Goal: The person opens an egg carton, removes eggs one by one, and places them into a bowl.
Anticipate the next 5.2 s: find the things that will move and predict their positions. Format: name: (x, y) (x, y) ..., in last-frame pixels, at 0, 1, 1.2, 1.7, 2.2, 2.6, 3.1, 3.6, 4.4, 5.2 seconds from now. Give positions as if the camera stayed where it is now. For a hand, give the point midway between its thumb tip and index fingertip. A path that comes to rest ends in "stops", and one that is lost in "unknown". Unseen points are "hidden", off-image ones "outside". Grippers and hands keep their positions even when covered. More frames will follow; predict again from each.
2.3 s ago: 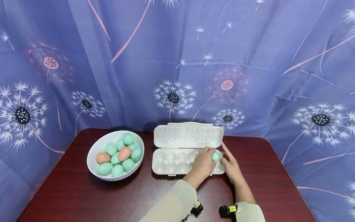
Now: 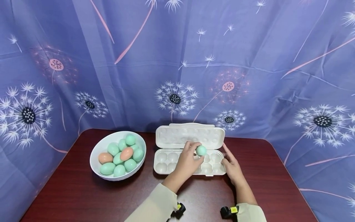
mint green egg: (201, 150) (170, 136) (164, 137) (146, 135) (131, 133) (122, 134) (115, 138) (116, 144) stops
left hand: (204, 151) (174, 137) (167, 136) (149, 134) (134, 131) (125, 132) (117, 137) (119, 143) stops

